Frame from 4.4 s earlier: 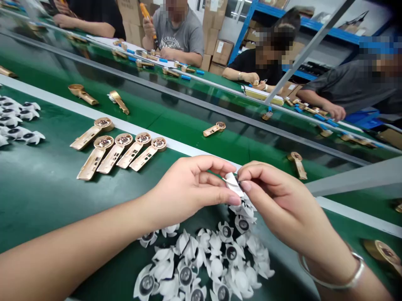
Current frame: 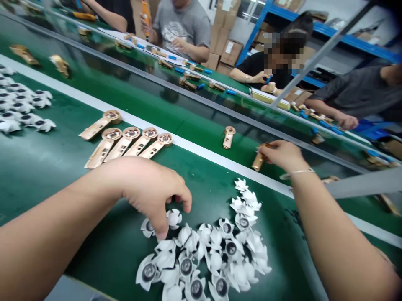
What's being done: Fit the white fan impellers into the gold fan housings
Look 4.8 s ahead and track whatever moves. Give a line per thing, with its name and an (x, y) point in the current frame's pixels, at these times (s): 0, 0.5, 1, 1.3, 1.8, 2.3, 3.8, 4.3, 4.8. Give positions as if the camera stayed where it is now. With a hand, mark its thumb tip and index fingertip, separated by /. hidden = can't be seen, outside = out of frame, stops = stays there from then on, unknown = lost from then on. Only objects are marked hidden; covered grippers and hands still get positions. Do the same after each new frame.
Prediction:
gold fan housing: (260, 156) (182, 113) stops
gold fan housing: (229, 137) (229, 137) (229, 137) (229, 137) (229, 137) (229, 137) (232, 159) (229, 160) (232, 169)
white fan impeller: (173, 219) (173, 219) (191, 194) (235, 191) (238, 190) (238, 192) (218, 152) (218, 154) (215, 166)
left hand: (172, 231)/(193, 209) (175, 211)/(187, 197) (198, 202)/(199, 195) (242, 199)/(244, 185) (247, 210)/(243, 185) (247, 213)/(241, 186) (230, 165)/(218, 146) (230, 167)/(216, 151) (236, 165)/(226, 148)
right hand: (259, 147)/(264, 147) (304, 230)/(298, 227) (294, 228)/(293, 232) (280, 205)/(279, 212) (247, 192)/(245, 199) (247, 196)/(243, 200) (226, 170)/(220, 156) (225, 176)/(218, 154) (230, 187)/(219, 171)

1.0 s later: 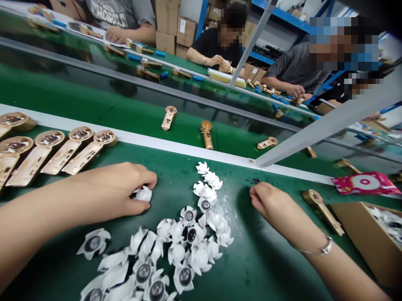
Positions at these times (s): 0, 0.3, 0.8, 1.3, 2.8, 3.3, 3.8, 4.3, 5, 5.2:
gold fan housing: (169, 118) (169, 118) (169, 118) (169, 118) (171, 145) (171, 148) (161, 157) (197, 131) (227, 138) (227, 138)
white fan impeller: (143, 195) (180, 180) (172, 180) (173, 181) (149, 142) (151, 144) (142, 159) (189, 133) hidden hidden
white fan impeller: hidden hidden hidden hidden (83, 248) (83, 248) (83, 248) (83, 248) (157, 194) (168, 181)
left hand: (150, 202)/(152, 193) (182, 188)/(191, 171) (177, 201)/(176, 173) (178, 204)/(175, 174) (162, 154)/(151, 135) (163, 155)/(151, 141) (146, 153)/(157, 134) (159, 174)/(158, 144) (159, 204)/(164, 193) (173, 188)/(174, 178)
right hand: (254, 195)/(254, 199) (231, 181)/(232, 187) (188, 179)/(186, 186) (188, 183)/(183, 188) (166, 160)/(156, 145) (170, 166)/(159, 143) (168, 178)/(148, 164) (198, 144)/(194, 136) (261, 193)/(256, 193) (254, 192)/(248, 194)

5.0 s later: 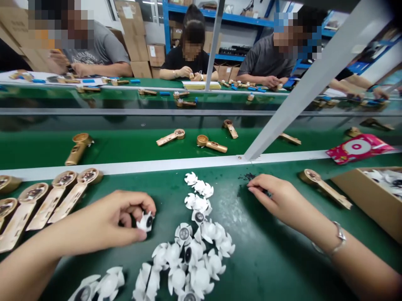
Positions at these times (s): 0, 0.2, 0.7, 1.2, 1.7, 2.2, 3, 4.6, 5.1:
gold fan housing: (171, 137) (171, 137) (171, 137) (171, 137) (171, 137) (130, 142) (162, 184) (184, 151) (184, 151)
white fan impeller: (146, 222) (155, 204) (156, 200) (149, 205) (123, 178) (54, 157) (104, 187) hidden hidden
white fan impeller: (111, 283) (111, 283) (111, 283) (111, 283) (111, 283) (111, 283) (111, 283) (111, 283) (126, 242)
left hand: (148, 232)/(154, 218) (160, 212)/(162, 200) (160, 213)/(164, 187) (159, 226)/(158, 193) (131, 184)/(134, 167) (67, 159)/(79, 144) (122, 206)/(114, 182) unknown
right hand: (254, 189)/(250, 191) (247, 191)/(244, 194) (198, 188)/(199, 196) (167, 197)/(165, 207) (153, 168)/(145, 163) (124, 152)/(120, 138) (137, 197)/(112, 170) (249, 179)/(246, 178) (242, 174)/(244, 180)

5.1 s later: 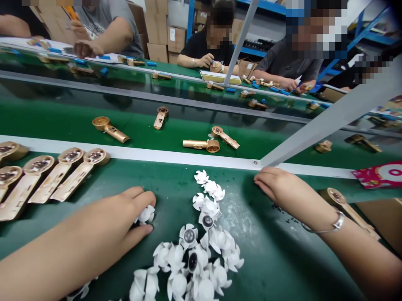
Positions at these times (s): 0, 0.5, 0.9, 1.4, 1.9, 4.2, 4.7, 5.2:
gold fan housing: (161, 117) (161, 117) (161, 117) (161, 117) hidden (203, 138) stops
white fan impeller: (127, 242) (157, 189) (139, 197) (70, 163) hidden hidden hidden hidden
white fan impeller: (78, 292) (78, 292) (78, 292) (78, 292) (78, 292) (163, 200) (168, 198) (177, 204)
right hand: (258, 181)/(257, 186) (181, 182)/(180, 194) (171, 186)/(168, 194) (147, 134)/(147, 128) unknown

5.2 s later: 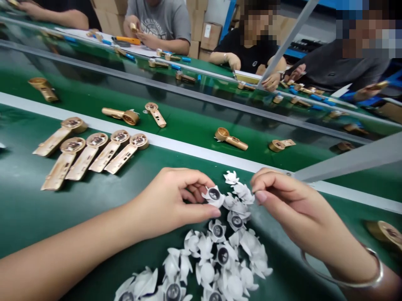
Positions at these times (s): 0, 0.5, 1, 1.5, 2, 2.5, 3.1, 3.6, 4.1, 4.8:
gold fan housing: (155, 115) (155, 115) (155, 115) (194, 125) (231, 148) (231, 152) (220, 159) (243, 155) (223, 156) (223, 156)
white fan impeller: (214, 196) (207, 195) (168, 148) (143, 131) (167, 145) (167, 148) (180, 157) hidden hidden hidden
white fan impeller: (231, 178) (231, 178) (231, 178) (231, 178) (231, 178) (231, 178) (231, 178) (231, 178) (215, 179) (222, 158)
left hand: (219, 212)/(212, 194) (218, 212)/(211, 193) (177, 176)/(171, 144) (159, 156)/(159, 130) (182, 158)/(165, 135) (185, 163)/(170, 140) (193, 169)/(179, 131) (218, 189)/(241, 175) (221, 188)/(223, 177) (226, 164)/(226, 150)
right hand: (256, 190)/(254, 197) (219, 194)/(213, 200) (140, 108)/(151, 99) (159, 129)/(168, 138) (204, 167)/(195, 154) (210, 170)/(200, 162) (212, 176)/(199, 166) (270, 163)/(270, 159) (296, 219)/(284, 216) (242, 159)/(242, 166)

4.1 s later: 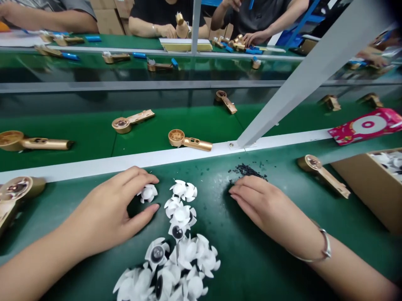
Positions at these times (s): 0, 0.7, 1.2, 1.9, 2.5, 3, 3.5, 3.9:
gold fan housing: (132, 121) (132, 121) (132, 121) (86, 112) (139, 152) (135, 161) (163, 131) (166, 143)
white fan impeller: (148, 192) (128, 172) (121, 175) (89, 165) (110, 165) (123, 170) (162, 136) hidden
left hand: (155, 202)/(158, 184) (132, 183)/(134, 160) (128, 187)/(128, 162) (57, 176)/(114, 155) (115, 176)/(114, 158) (120, 181)/(122, 162) (145, 193)/(154, 166) (158, 205)/(174, 200)
right hand: (237, 197)/(230, 196) (144, 169)/(144, 181) (141, 178)/(129, 179) (83, 121)/(80, 118) (140, 170)/(119, 160) (154, 174)/(123, 160) (166, 145)/(161, 127) (226, 164)/(226, 162)

